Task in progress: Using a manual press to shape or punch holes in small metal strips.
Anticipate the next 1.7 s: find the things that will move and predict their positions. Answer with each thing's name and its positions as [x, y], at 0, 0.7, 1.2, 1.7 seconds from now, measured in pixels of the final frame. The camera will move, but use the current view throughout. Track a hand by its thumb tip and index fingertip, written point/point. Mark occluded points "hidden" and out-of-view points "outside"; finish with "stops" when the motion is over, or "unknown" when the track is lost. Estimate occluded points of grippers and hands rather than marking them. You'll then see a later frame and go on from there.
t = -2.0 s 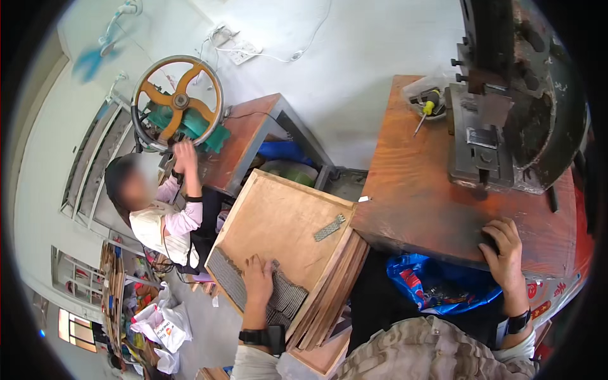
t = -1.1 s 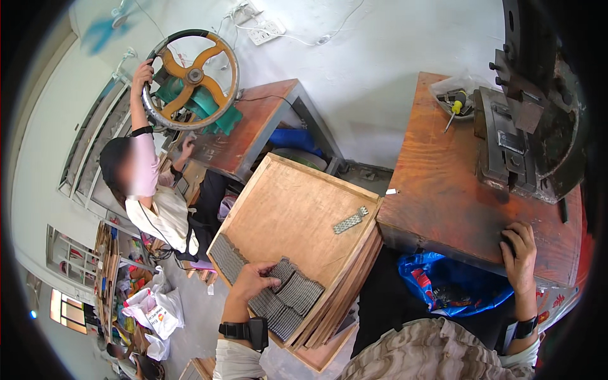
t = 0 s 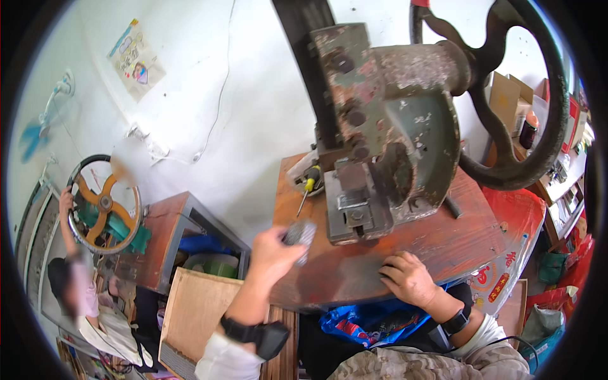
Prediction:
stack of small metal strips: [299, 237] [347, 202] [353, 196] [355, 199]
left hand: [300, 246]/[291, 236] [332, 196]/[332, 184] [337, 197]/[339, 183] [339, 197]/[342, 181]
right hand: [386, 280]/[384, 271] [384, 280]/[383, 268] [349, 207]/[366, 170] [357, 208]/[364, 176]

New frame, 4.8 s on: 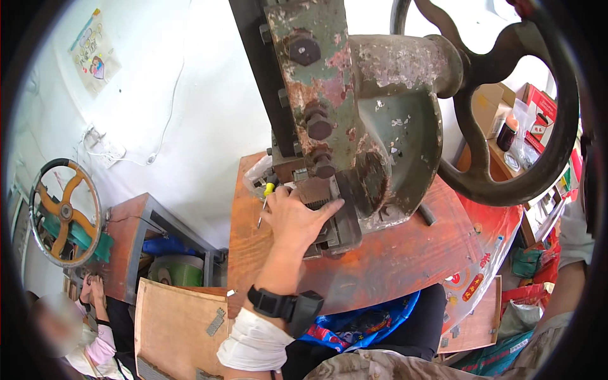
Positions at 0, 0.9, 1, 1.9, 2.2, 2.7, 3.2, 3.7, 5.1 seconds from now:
stack of small metal strips: hidden [248, 268] [258, 294] [308, 282] [311, 287] [266, 304] [298, 331] hidden hidden
left hand: [333, 207]/[310, 188] [224, 259]/[257, 256] [221, 294]/[259, 292] [314, 295]/[300, 273] [316, 299]/[301, 275] [245, 292]/[271, 287] [276, 318]/[310, 318] [208, 369]/[191, 362] [202, 376]/[188, 366]

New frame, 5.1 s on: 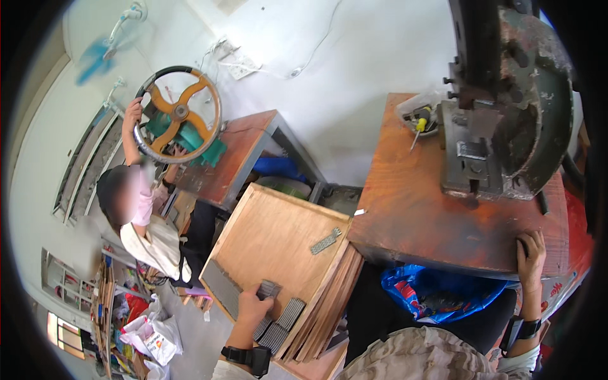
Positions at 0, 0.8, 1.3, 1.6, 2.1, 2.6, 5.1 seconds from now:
stack of small metal strips: [269, 290] [376, 220] [452, 154] [454, 157] [460, 156] [467, 153] [467, 158]
left hand: [269, 299]/[260, 284] [463, 145]/[450, 136] [438, 139]/[440, 125] [439, 144]/[441, 135] [445, 148]/[446, 129] [447, 148]/[451, 128] [440, 155]/[444, 137]
right hand: [522, 243]/[522, 238] [511, 246]/[513, 239] [510, 248]/[512, 240] [505, 217]/[510, 204] [464, 167]/[480, 137] [462, 161]/[482, 133] unknown

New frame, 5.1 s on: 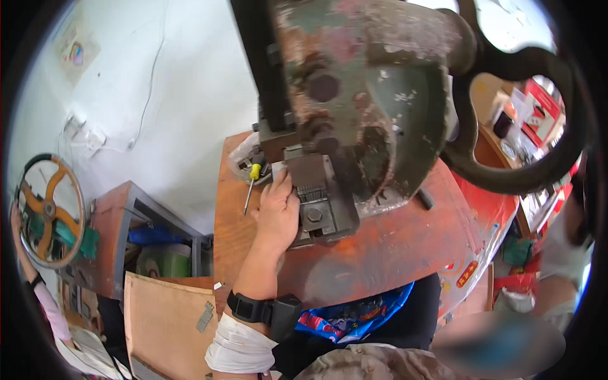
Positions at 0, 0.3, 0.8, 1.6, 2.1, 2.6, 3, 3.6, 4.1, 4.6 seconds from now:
stack of small metal strips: [313, 195] [300, 205] [298, 234] [295, 281] [305, 280] [304, 276] [257, 292] [325, 327] hidden hidden
black press handwheel with red tape: [480, 52] [463, 49] [466, 50] stops
left hand: [281, 203]/[282, 181] [283, 207]/[284, 180] [303, 191]/[284, 180] [296, 292]/[279, 273] [313, 295]/[289, 271] [317, 288]/[288, 266] [233, 277]/[262, 278] [319, 317]/[323, 316] outside outside/[203, 378]
right hand: [549, 139]/[544, 134] [538, 146]/[538, 132] unknown

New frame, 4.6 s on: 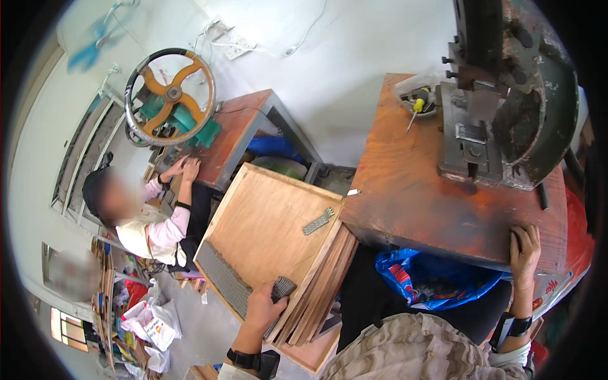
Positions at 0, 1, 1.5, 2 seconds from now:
stack of small metal strips: [282, 289] [410, 199] [473, 135] [475, 133]
left hand: [285, 296]/[275, 281] [460, 132]/[445, 124] [443, 132]/[446, 121] [444, 133]/[452, 118]
right hand: [516, 236]/[517, 229] [504, 240]/[507, 232] [504, 242]/[507, 233] [469, 148]/[484, 131]

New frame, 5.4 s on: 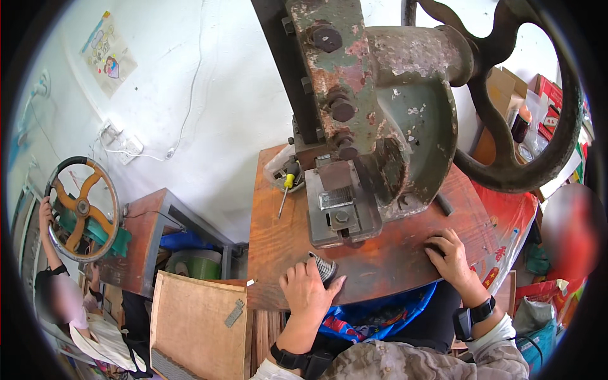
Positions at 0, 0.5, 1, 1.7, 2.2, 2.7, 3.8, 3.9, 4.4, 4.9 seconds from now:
stack of small metal strips: [323, 268] [282, 301] [349, 326] hidden hidden hidden hidden hidden hidden hidden
stack of small metal strips: hidden hidden [167, 366] [158, 357] [159, 346] [153, 347] [167, 326] [185, 312] [353, 278] [343, 275]
left hand: [336, 279]/[313, 263] [258, 281]/[292, 286] [342, 310]/[354, 317] [168, 352]/[153, 356] [169, 353]/[157, 342] [161, 358]/[150, 349] [175, 326]/[168, 319] [196, 316]/[190, 306] [345, 286]/[341, 264] [344, 283]/[335, 258]
right hand: [429, 252]/[429, 243] [430, 253]/[430, 246] [425, 249]/[426, 243] [456, 230]/[453, 223] [464, 226]/[460, 220] [456, 228]/[453, 222] [436, 246]/[435, 240] [431, 248]/[431, 243] [359, 287]/[348, 259] [348, 296]/[353, 248]

